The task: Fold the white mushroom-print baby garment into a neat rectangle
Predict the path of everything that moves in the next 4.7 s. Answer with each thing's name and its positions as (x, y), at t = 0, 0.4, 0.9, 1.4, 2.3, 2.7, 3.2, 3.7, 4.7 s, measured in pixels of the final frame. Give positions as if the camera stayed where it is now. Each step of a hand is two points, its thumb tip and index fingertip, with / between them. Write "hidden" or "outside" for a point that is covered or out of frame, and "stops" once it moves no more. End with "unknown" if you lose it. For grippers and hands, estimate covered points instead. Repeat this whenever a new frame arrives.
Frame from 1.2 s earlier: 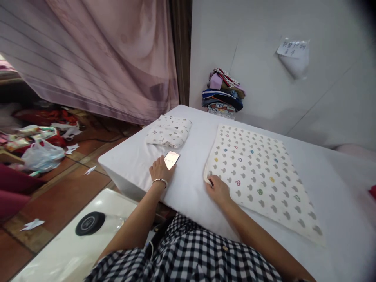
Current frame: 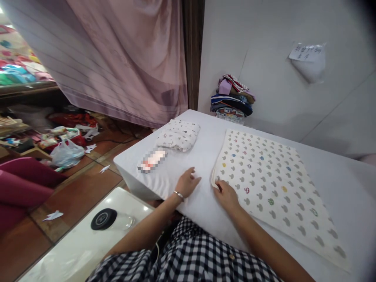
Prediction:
white mushroom-print baby garment: (267, 177) (266, 179) (264, 176) (265, 175) (264, 174) (263, 171) (262, 172) (256, 171) (258, 178)
left hand: (199, 178)/(195, 168) (219, 180)/(217, 185) (218, 182)/(217, 184) (216, 182)/(215, 184) (217, 183)/(217, 186) (215, 183)/(215, 185) (215, 181)/(214, 185) (212, 178)/(213, 183) (200, 178)/(198, 181)
right hand: (216, 188)/(215, 187) (217, 186)/(216, 186) (218, 185)/(216, 185) (223, 182)/(221, 184) (219, 187)/(217, 186) (219, 186)/(215, 185) (216, 191)/(213, 191) (324, 219)/(327, 216) (310, 242)/(317, 255)

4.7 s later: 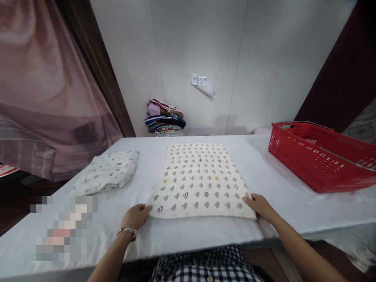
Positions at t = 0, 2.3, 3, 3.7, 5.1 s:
left hand: (150, 206)/(149, 212) (169, 154)/(166, 155) (162, 186)/(159, 186) (158, 190)/(153, 186) (159, 200)/(154, 197)
right hand: (244, 199)/(250, 205) (225, 152)/(229, 149) (243, 190)/(247, 185) (243, 194)/(242, 185) (166, 204)/(164, 202)

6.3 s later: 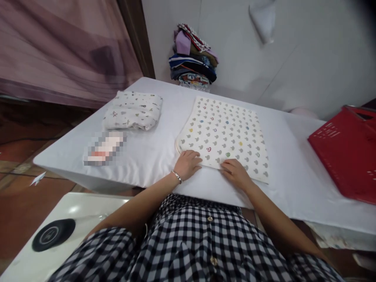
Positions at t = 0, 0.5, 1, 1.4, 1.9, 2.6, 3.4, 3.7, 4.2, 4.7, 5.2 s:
left hand: (201, 166)/(202, 162) (203, 159)/(203, 159) (202, 159)/(202, 162) (204, 155)/(203, 157) (201, 161)/(202, 162) (204, 162)/(203, 162) (204, 157)/(203, 158) (206, 146)/(206, 147) (203, 159)/(201, 161) (203, 162)/(201, 163) (205, 157)/(201, 158)
right hand: (222, 170)/(219, 167) (230, 167)/(226, 165) (229, 168)/(225, 170) (231, 163)/(228, 163) (229, 170)/(224, 168) (230, 166)/(225, 166) (233, 165)/(228, 165) (239, 156)/(232, 154) (230, 167)/(226, 166) (229, 169)/(226, 170) (233, 165)/(227, 165)

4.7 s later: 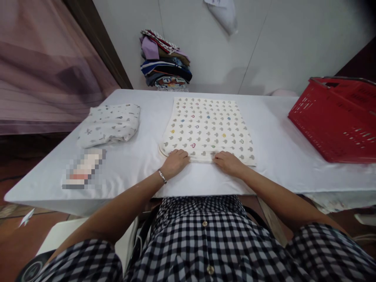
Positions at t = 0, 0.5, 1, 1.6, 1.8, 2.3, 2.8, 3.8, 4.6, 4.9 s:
white mushroom-print baby garment: (207, 128) (207, 127) (206, 127) (206, 127) (206, 127) (206, 128) (206, 128) (204, 127) (207, 109) (205, 126)
left hand: (189, 161)/(187, 162) (189, 155)/(186, 157) (189, 157)/(187, 159) (187, 160)/(189, 161) (189, 162)/(191, 162) (189, 163)/(190, 165) (189, 162)/(192, 162) (184, 159)/(189, 159) (181, 126)/(185, 128) (180, 155)/(184, 159)
right hand: (216, 162)/(214, 164) (218, 157)/(213, 158) (218, 159)/(214, 161) (218, 159)/(214, 161) (218, 159)/(215, 161) (216, 163)/(212, 163) (216, 162)/(212, 162) (252, 162)/(244, 157) (265, 126)/(256, 126) (260, 154)/(251, 153)

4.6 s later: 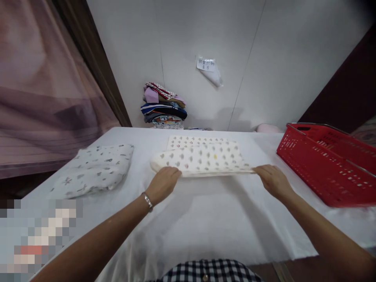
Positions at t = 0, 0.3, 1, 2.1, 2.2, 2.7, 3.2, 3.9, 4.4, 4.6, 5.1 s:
white mushroom-print baby garment: (203, 155) (201, 169) (203, 175) (202, 176) (203, 175) (203, 173) (201, 172) stops
left hand: (176, 175)/(181, 175) (174, 207)/(178, 212) (170, 217)/(179, 214) (176, 158)/(177, 157) (173, 152)/(173, 151) (175, 139)/(169, 138) (172, 136)/(166, 133) (184, 146)/(181, 142) (185, 142)/(181, 138) stops
right hand: (261, 172)/(252, 170) (262, 202)/(252, 200) (267, 222)/(256, 218) (204, 186)/(198, 182) (200, 188)/(196, 180) (199, 192)/(193, 181) (199, 193)/(193, 182) (209, 145)/(212, 142) (199, 142)/(201, 139) (197, 144)/(199, 140) (188, 158)/(188, 151)

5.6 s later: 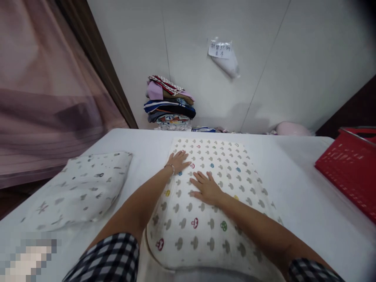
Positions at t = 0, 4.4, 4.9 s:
white mushroom-print baby garment: (211, 188) (236, 114) (213, 173)
left hand: (190, 162)/(188, 155) (158, 87)/(160, 86) (148, 210)/(150, 206)
right hand: (191, 195)/(190, 180) (339, 118)/(325, 117) (288, 217)/(275, 208)

